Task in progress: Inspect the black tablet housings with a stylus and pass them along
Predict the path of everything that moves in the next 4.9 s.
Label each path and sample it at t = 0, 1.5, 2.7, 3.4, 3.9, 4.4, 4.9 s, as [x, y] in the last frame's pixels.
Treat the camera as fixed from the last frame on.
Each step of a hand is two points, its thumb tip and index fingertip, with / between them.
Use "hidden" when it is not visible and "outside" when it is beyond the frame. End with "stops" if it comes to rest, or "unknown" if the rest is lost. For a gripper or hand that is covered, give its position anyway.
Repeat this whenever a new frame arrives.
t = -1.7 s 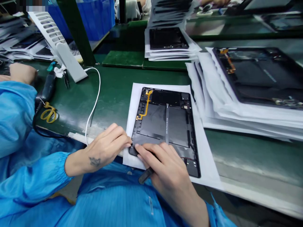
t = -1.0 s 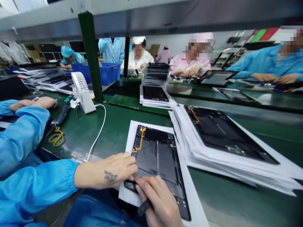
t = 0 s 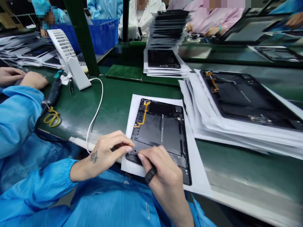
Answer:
black stylus: [150, 175] [135, 183] [153, 162] hidden hidden [213, 208] [171, 213]
left hand: [131, 147]/[133, 148] [116, 153]/[126, 149] [135, 163]/[140, 143] [136, 162]/[141, 143] [133, 158]/[142, 145] [118, 156]/[132, 152] [123, 159]/[134, 158]
right hand: [142, 155]/[138, 160] [138, 163]/[130, 153] [151, 163]/[135, 155] [137, 161]/[134, 161] [134, 161]/[135, 163] [184, 176]/[172, 156] [150, 175]/[143, 169]

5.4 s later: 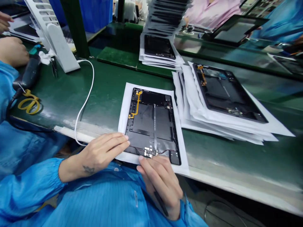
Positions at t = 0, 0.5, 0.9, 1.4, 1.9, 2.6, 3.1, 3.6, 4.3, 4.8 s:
black stylus: [158, 198] [174, 166] [159, 155] [178, 164] [171, 194] [195, 186] [220, 171] [215, 159] [228, 117] [238, 110]
black tablet housing with white sheet: [152, 124] [152, 124] [152, 124] [152, 124] [152, 124] [152, 124] [164, 35] [167, 38] [161, 42] [161, 42]
black tablet housing with white sheet: [226, 91] [226, 91] [226, 91] [226, 91] [226, 91] [226, 91] [226, 91] [226, 91] [226, 91] [235, 87]
left hand: [116, 147]/[128, 144] [124, 152]/[133, 146] [125, 153]/[133, 145] [121, 153]/[128, 149] [135, 152]/[141, 147] [133, 112]/[130, 100] [166, 9]/[158, 15] [179, 36]/[174, 32] [191, 111]/[190, 115] [250, 72]/[225, 88]
right hand: [142, 165]/[137, 159] [150, 153]/[146, 150] [138, 147]/[134, 149] [152, 153]/[147, 155] [153, 167]/[144, 162] [168, 161]/[164, 162] [199, 153]/[206, 138] [216, 147]/[212, 129] [238, 118]/[220, 118] [238, 98]/[232, 101]

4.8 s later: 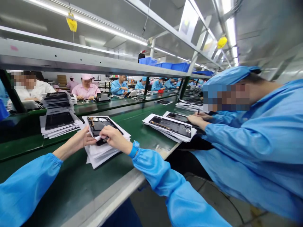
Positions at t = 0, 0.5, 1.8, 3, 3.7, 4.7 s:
black stylus: [105, 139] [124, 202] hidden outside outside hidden
black tablet housing with white sheet: [104, 127] [56, 190] [66, 189] stops
left hand: [95, 125]/[97, 132] [26, 194]/[33, 190] outside outside outside outside
right hand: [101, 135]/[100, 138] [116, 212]/[94, 207] outside outside outside outside

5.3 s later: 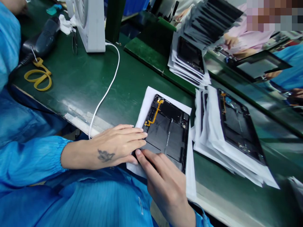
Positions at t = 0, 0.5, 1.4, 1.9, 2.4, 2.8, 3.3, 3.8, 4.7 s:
black stylus: hidden hidden [166, 216] [180, 225] [176, 182] [173, 187] [179, 189] [175, 189] outside
left hand: [139, 160]/[146, 145] [136, 159]/[150, 143] [128, 156]/[138, 154] [131, 157]/[141, 156] [134, 162]/[145, 157] [129, 157]/[139, 155] [134, 160]/[139, 155] [135, 159]/[139, 156] [150, 168]/[151, 163]
right hand: [149, 161]/[135, 153] [144, 161]/[137, 158] [149, 183]/[146, 172] [160, 187]/[161, 181] [152, 162]/[147, 162] [149, 165]/[145, 164] [154, 164]/[149, 165] [151, 167]/[145, 165] [156, 188]/[150, 181]

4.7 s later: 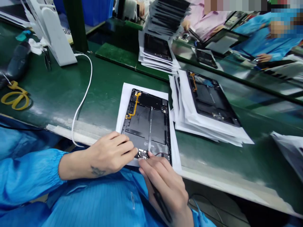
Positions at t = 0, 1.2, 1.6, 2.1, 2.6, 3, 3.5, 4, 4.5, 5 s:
black stylus: [160, 199] [180, 160] [208, 173] [219, 168] [229, 163] [212, 116] [224, 124] [243, 137] [196, 205] [142, 177]
black tablet housing with white sheet: [148, 125] [148, 125] [146, 73] [162, 41] [164, 45] stops
black tablet housing with white sheet: [212, 98] [212, 98] [212, 98] [212, 98] [212, 98] [212, 98] [212, 99] [223, 98] [151, 122] [149, 123]
left hand: [132, 154]/[136, 150] [131, 111]/[120, 95] [149, 50]/[143, 52] [164, 23]/[158, 21] [164, 34]/[162, 25] [180, 102]/[190, 103] [193, 106]/[190, 113] [241, 90]/[225, 93] [137, 120]/[134, 110] [128, 138]/[126, 139]
right hand: [143, 171]/[134, 165] [163, 149]/[153, 150] [186, 157]/[183, 154] unknown

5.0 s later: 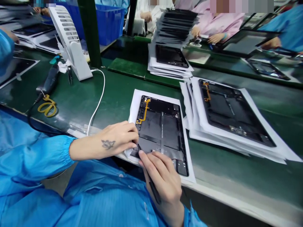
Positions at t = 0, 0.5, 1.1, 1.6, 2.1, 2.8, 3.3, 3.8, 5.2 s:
black stylus: [152, 186] [149, 173] [147, 167] [143, 168] [139, 176] [135, 176] [153, 168] hidden hidden
left hand: [137, 144]/[135, 146] [140, 147]/[138, 149] [134, 148]/[137, 146] [135, 145]/[137, 147] [128, 148]/[129, 148] [118, 149]/[130, 145] [122, 155]/[129, 149] [128, 150]/[139, 140] [129, 151]/[137, 141]
right hand: [144, 162]/[138, 150] [154, 160]/[143, 151] [146, 150]/[140, 156] [146, 151]/[139, 155] [144, 156]/[135, 147] [146, 158]/[132, 148] [142, 172]/[143, 138] [147, 154]/[140, 147] [136, 154]/[133, 153]

